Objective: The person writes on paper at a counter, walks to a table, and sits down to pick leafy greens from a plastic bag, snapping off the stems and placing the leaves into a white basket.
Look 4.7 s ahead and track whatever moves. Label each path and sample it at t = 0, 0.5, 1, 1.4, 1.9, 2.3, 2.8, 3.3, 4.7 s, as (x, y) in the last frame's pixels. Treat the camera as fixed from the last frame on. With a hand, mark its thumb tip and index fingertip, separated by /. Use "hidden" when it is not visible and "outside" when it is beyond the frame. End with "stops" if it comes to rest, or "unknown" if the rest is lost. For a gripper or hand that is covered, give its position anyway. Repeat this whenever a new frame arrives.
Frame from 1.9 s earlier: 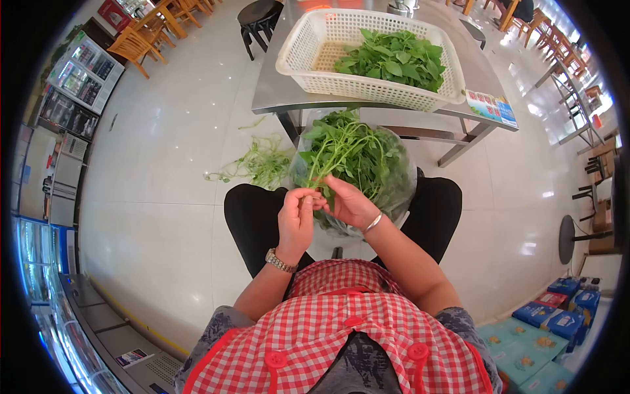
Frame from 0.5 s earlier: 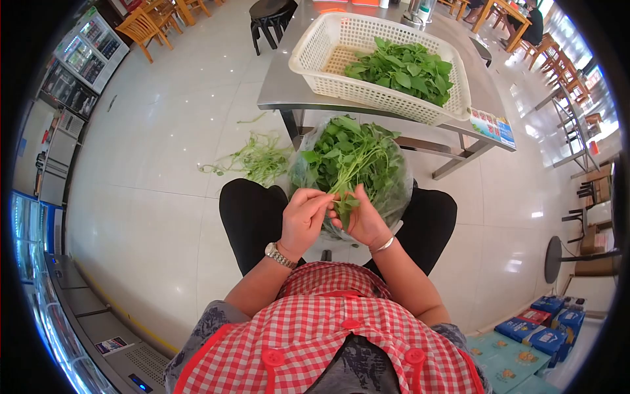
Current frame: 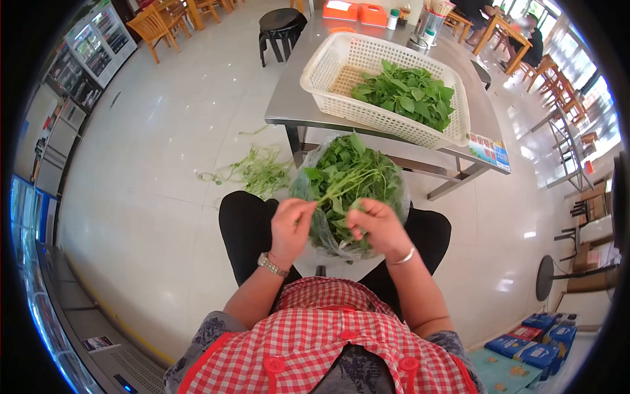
bunch of leafy green stems: (345, 184) (328, 180) (329, 164) (321, 195) (324, 218) (330, 221) (325, 216) (321, 233) (334, 239)
left hand: (310, 211)/(314, 204) (289, 203)/(290, 196) (304, 195)/(285, 168) (308, 190)/(307, 183) (313, 201)/(312, 199) (309, 196)/(310, 195) (294, 201)/(300, 197) (293, 194)/(302, 192) (329, 200)/(332, 201)
right hand: (352, 213)/(352, 216) (407, 105)/(414, 84) (347, 177)/(348, 168) (329, 214)/(332, 207) (331, 213)/(331, 207) (366, 193)/(361, 202) (399, 122)/(399, 100) (321, 203)/(317, 201) (337, 211)/(335, 216)

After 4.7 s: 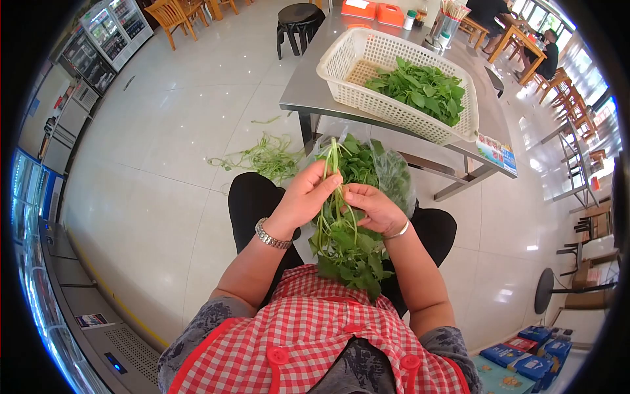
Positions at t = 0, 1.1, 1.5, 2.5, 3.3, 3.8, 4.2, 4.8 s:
bunch of leafy green stems: (340, 219) (322, 205) (336, 224) (313, 216) (318, 217) (322, 218) (317, 214) (310, 206)
left hand: (338, 178)/(341, 181) (311, 150)/(315, 151) (333, 179)/(339, 180) (291, 154)/(303, 156) (300, 149)/(313, 151) (310, 162)/(329, 172) (291, 159)/(305, 173) (278, 155)/(292, 166)
right hand: (344, 191)/(342, 197) (319, 205)/(326, 189) (336, 217)/(330, 214) (378, 182)/(373, 195) (336, 215)/(327, 204) (342, 206)/(337, 208) (355, 197)/(348, 207) (428, 88)/(431, 85)

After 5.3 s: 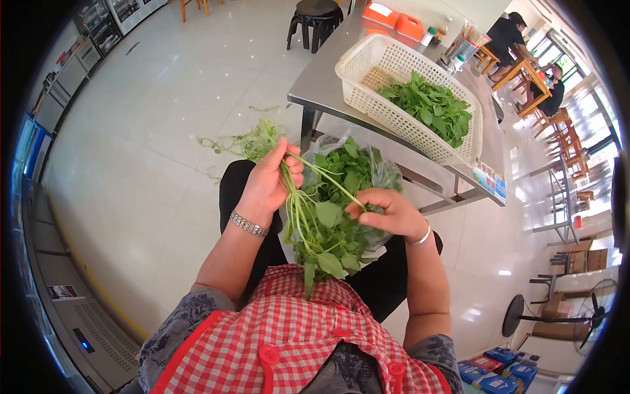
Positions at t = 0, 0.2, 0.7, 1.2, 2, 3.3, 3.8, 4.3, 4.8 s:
bunch of leafy green stems: (307, 211) (302, 209) (303, 210) (291, 200) (292, 201) (294, 187) (305, 199) (313, 207) (315, 219)
left hand: (279, 138)/(292, 151) (277, 137)/(288, 150) (273, 141)/(285, 152) (248, 134)/(260, 146) (244, 133)/(259, 143) (263, 130)/(275, 129) (293, 150)/(306, 149) (310, 159)/(320, 165) (298, 151)/(309, 158)
right hand: (361, 215)/(350, 208) (363, 227)/(348, 219) (380, 188)/(367, 199) (477, 118)/(479, 109) (368, 212)/(364, 219) (334, 194)/(329, 187) (330, 205)/(337, 189) (327, 207)/(331, 207) (322, 208)/(318, 196)

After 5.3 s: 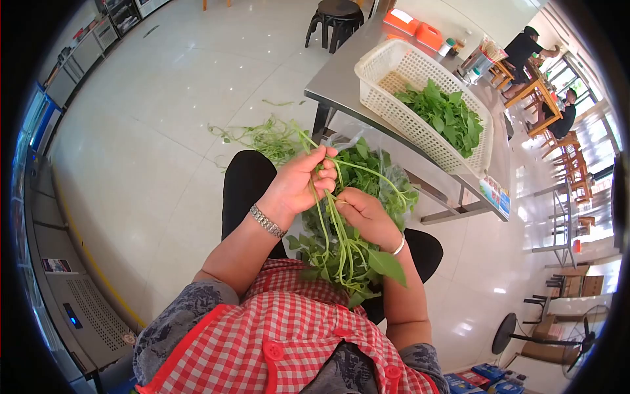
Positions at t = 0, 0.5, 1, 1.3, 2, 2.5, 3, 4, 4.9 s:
bunch of leafy green stems: (333, 215) (312, 189) (305, 172) (309, 189) (305, 178) (311, 172) (317, 182) (305, 183) (308, 184)
left hand: (321, 146)/(331, 153) (278, 127)/(288, 129) (263, 107)/(273, 107) (278, 117)/(288, 118) (255, 119)/(266, 118) (267, 117)/(277, 118) (278, 121)/(289, 125) (272, 123)/(283, 125) (278, 125)/(289, 129)
right hand: (338, 206)/(340, 209) (491, 127)/(476, 121) (432, 114)/(431, 104) (343, 196)/(337, 180) (433, 165)/(432, 161) (374, 144)/(373, 131) (387, 159)/(395, 161) (414, 124)/(410, 119) (385, 157)/(386, 160)

